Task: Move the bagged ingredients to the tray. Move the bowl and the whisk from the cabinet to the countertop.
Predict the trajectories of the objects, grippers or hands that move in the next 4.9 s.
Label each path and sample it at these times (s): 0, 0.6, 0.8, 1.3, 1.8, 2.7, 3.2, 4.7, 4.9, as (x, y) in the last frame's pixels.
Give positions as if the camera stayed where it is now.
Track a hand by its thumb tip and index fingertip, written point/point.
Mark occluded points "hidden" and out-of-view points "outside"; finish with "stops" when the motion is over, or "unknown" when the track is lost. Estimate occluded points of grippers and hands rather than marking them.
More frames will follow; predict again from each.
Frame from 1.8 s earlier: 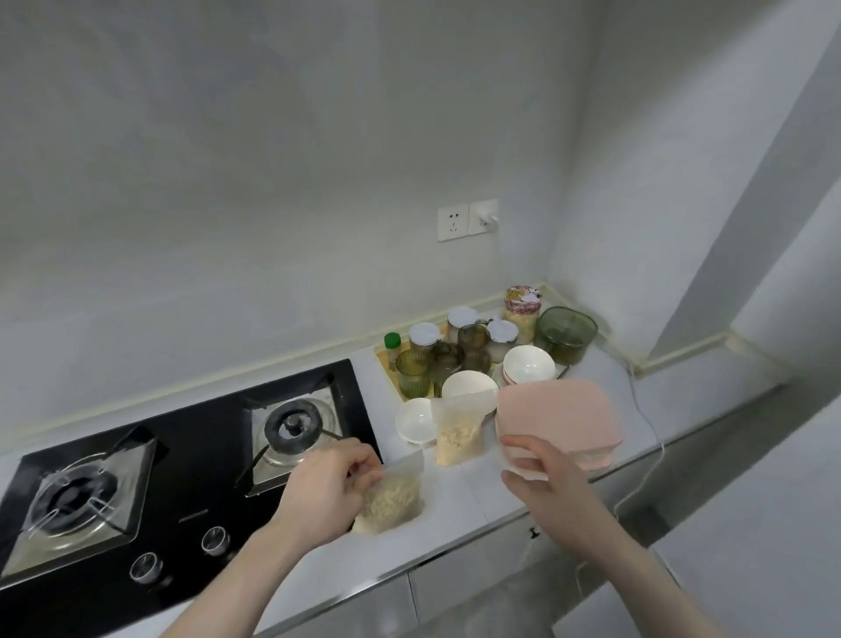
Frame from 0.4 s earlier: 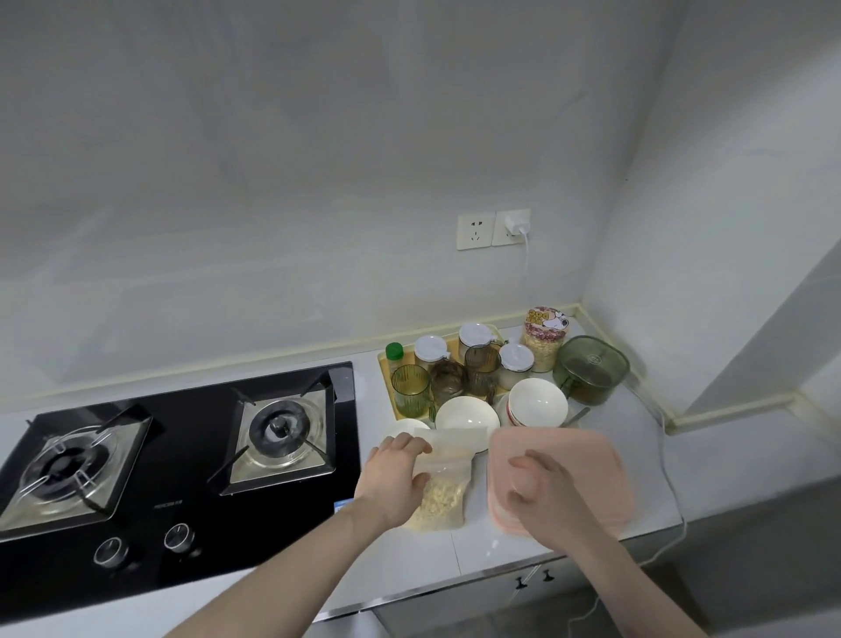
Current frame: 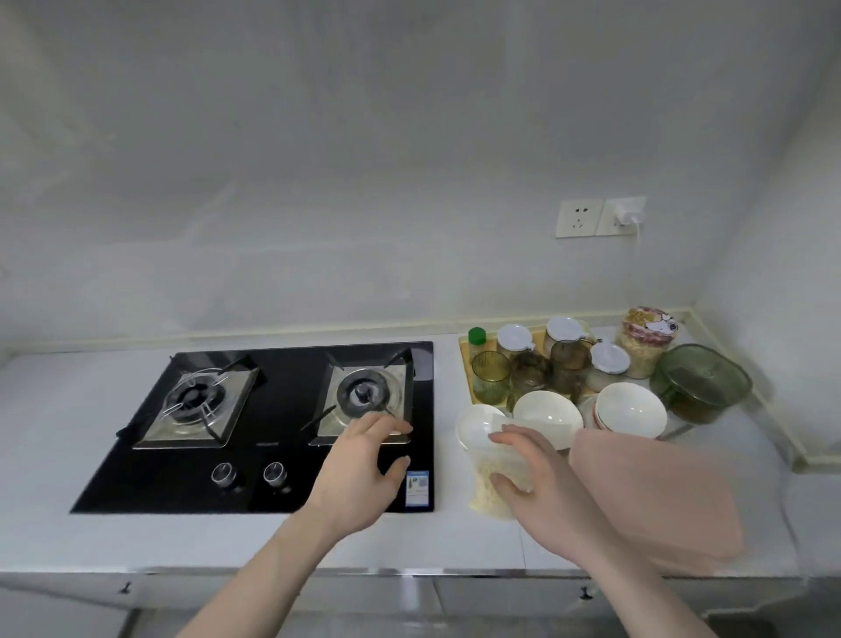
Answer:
left hand: (405, 460)/(412, 433) outside outside outside outside outside outside unknown
right hand: (495, 475)/(489, 438) (121, 553)/(92, 516) outside outside outside outside outside unknown

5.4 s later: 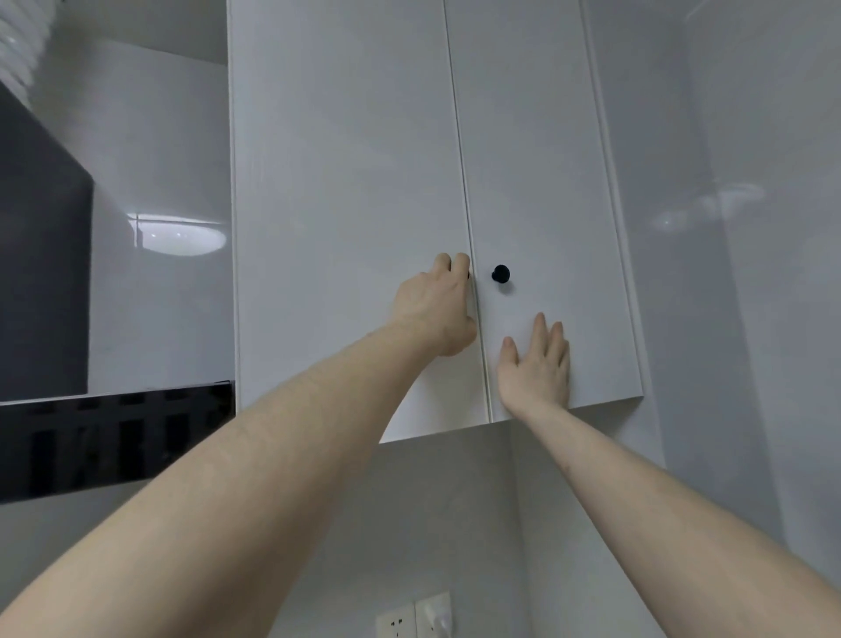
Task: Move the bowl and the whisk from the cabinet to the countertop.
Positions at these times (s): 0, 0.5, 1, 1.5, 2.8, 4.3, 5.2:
white cabinet door with black knob: (352, 197) (359, 181) (349, 76) (200, 8) (180, 180) stops
white bowl with dark rim and floral print: hidden hidden hidden (330, 400) (372, 381) (343, 370) (343, 348)
wire whisk with orange handle: hidden hidden hidden (394, 402) (394, 402) (379, 392) (407, 332)
left hand: (458, 312)/(457, 277) (481, 271)/(471, 266) (515, 207)/(484, 204) (261, 173)/(174, 94) (365, 389)/(343, 373) (346, 380)/(326, 368) (352, 374)/(335, 362)
right hand: (512, 341)/(544, 318) (552, 314)/(553, 313) (573, 274)/(561, 283) (452, 374)/(456, 341) (457, 389)/(436, 361) (405, 390)/(402, 381) (419, 363)/(417, 370)

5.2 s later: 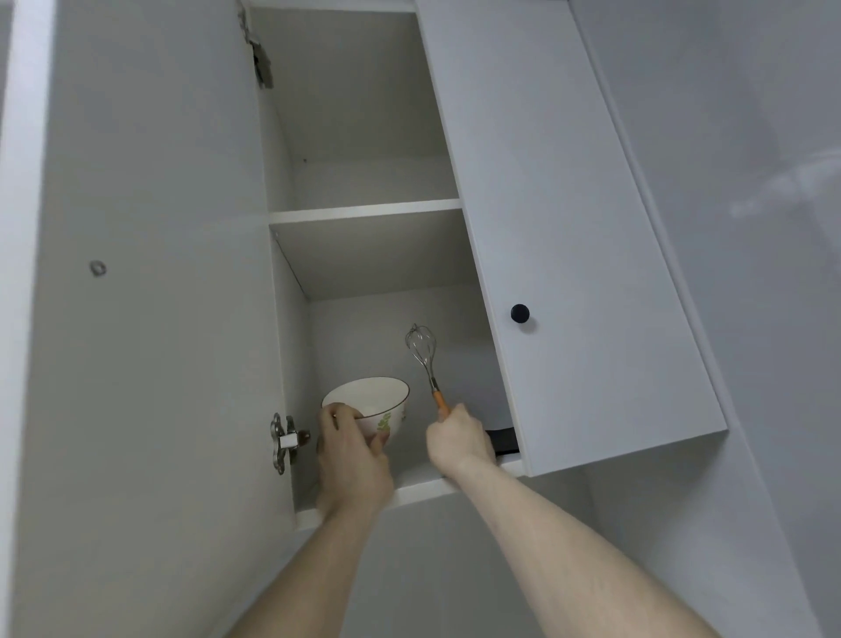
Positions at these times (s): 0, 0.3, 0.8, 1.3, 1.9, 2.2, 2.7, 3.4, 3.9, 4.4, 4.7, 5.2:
white bowl with dark rim and floral print: (368, 406) (370, 397) (398, 446) hidden hidden hidden hidden hidden hidden hidden hidden hidden
wire whisk with orange handle: (432, 381) (441, 362) (503, 327) outside hidden hidden hidden hidden hidden hidden hidden hidden
left hand: (378, 432)/(360, 422) (384, 431)/(360, 417) (405, 494)/(368, 472) unknown
right hand: (446, 413)/(448, 419) (454, 399)/(454, 417) (515, 404)/(503, 456) unknown

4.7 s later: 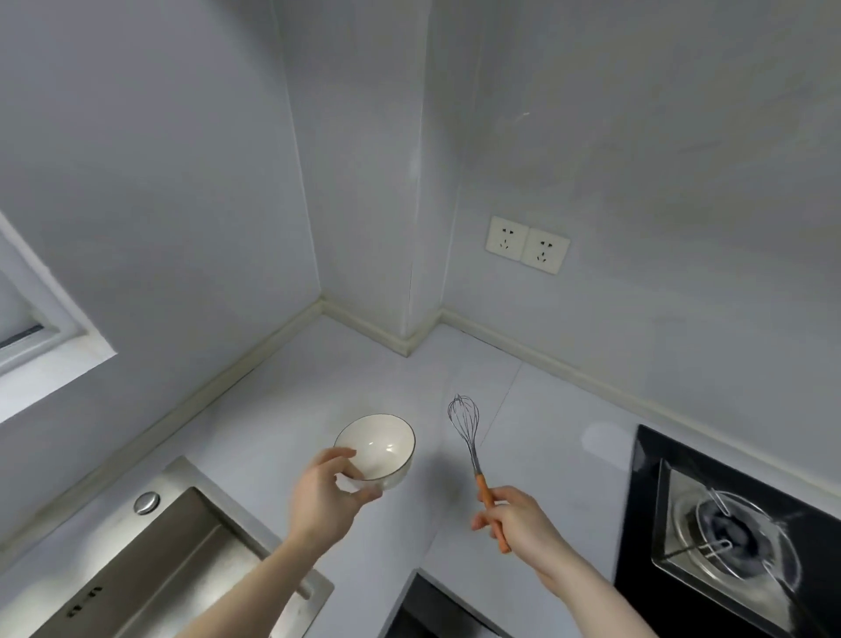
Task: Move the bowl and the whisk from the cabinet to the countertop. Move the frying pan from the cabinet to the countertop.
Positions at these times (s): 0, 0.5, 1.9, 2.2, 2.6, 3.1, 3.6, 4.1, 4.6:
white bowl with dark rim and floral print: (374, 450) (373, 409) (386, 375) (386, 375) (386, 375) (386, 375) hidden hidden hidden
wire whisk with orange handle: (476, 466) (457, 425) (435, 403) (435, 403) (435, 403) (435, 403) hidden hidden hidden
left hand: (383, 493)/(359, 490) (381, 440)/(365, 435) (369, 427)/(372, 401) (330, 483)/(328, 450) (427, 527)/(432, 484) outside unknown
right hand: (491, 514)/(478, 502) (462, 469)/(455, 459) (424, 434)/(442, 426) (434, 467)/(435, 442) (499, 535)/(499, 493) outside unknown

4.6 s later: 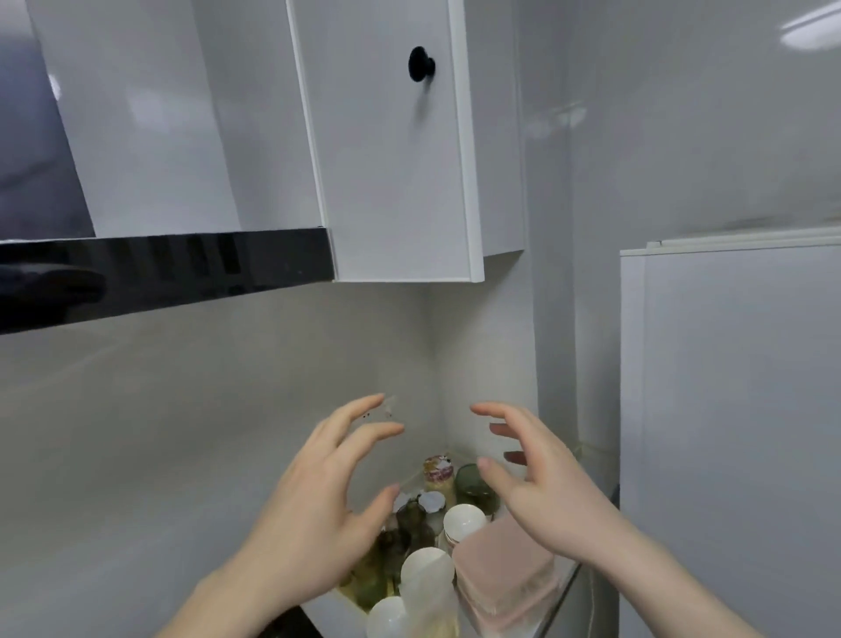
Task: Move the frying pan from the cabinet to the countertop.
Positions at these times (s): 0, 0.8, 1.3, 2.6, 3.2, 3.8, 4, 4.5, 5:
flat black two-handled frying pan: hidden (474, 237) hidden (410, 248) (412, 245) (411, 245) (412, 245) (417, 247) (427, 244)
left hand: (403, 487)/(412, 430) (503, 210)/(497, 160) (498, 268)/(511, 243) (382, 241)/(371, 236) (378, 239)/(376, 228) (378, 240)/(378, 230) (376, 241)/(376, 231) (368, 240)/(356, 236) (430, 253)/(400, 263)
right hand: (480, 455)/(469, 407) (452, 292)/(444, 263) (461, 260)/(454, 249) (403, 250)/(407, 245) (408, 252)/(400, 249) (411, 251)/(406, 251) (412, 253)/(409, 258) (423, 247)/(419, 257) (439, 244)/(437, 253)

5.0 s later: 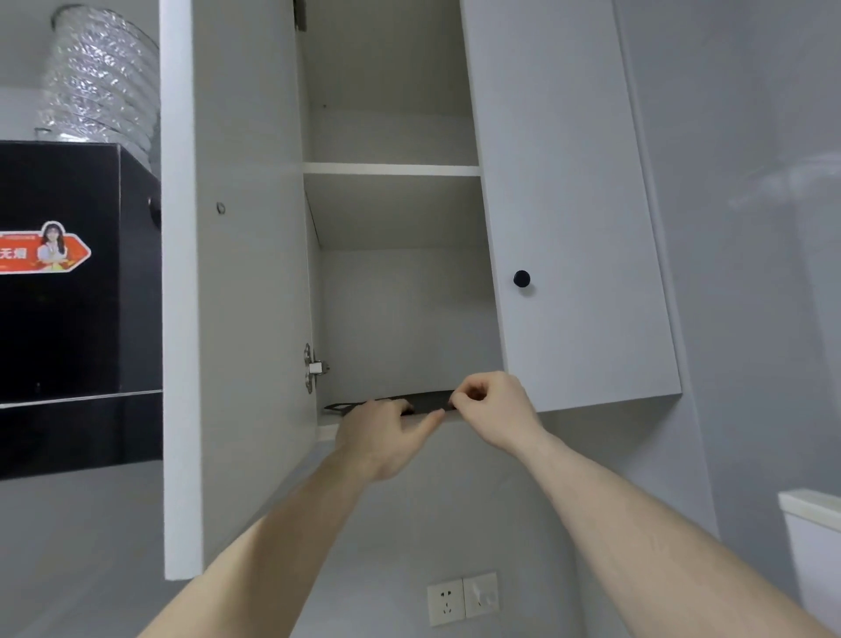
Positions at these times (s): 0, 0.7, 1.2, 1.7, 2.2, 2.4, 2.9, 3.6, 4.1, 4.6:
white cabinet door with black knob: (239, 243) (239, 243) (239, 243) (239, 243) (239, 243) (239, 243) (239, 243) (212, 28) (348, 112) (387, 168)
flat black two-handled frying pan: (414, 403) (429, 401) (417, 376) (416, 347) (418, 305) (423, 298) (485, 296) (548, 153) (616, 136) (586, 227)
left hand: (439, 411)/(414, 416) (400, 414)/(410, 413) (402, 342)/(378, 362) (396, 349)/(394, 328) (407, 327)/(385, 265) (401, 328)/(383, 244) (279, 397)/(314, 233) (215, 539)/(194, 339) (411, 477)/(448, 351) (350, 457)/(397, 387)
right hand: (459, 397)/(455, 409) (479, 403)/(470, 407) (468, 400)/(453, 393) (475, 394)/(462, 400) (457, 384)/(448, 393) (454, 391)/(445, 399) (527, 433)/(533, 403) (726, 321)/(723, 287) (730, 241)/(742, 243) (638, 321)/(650, 317)

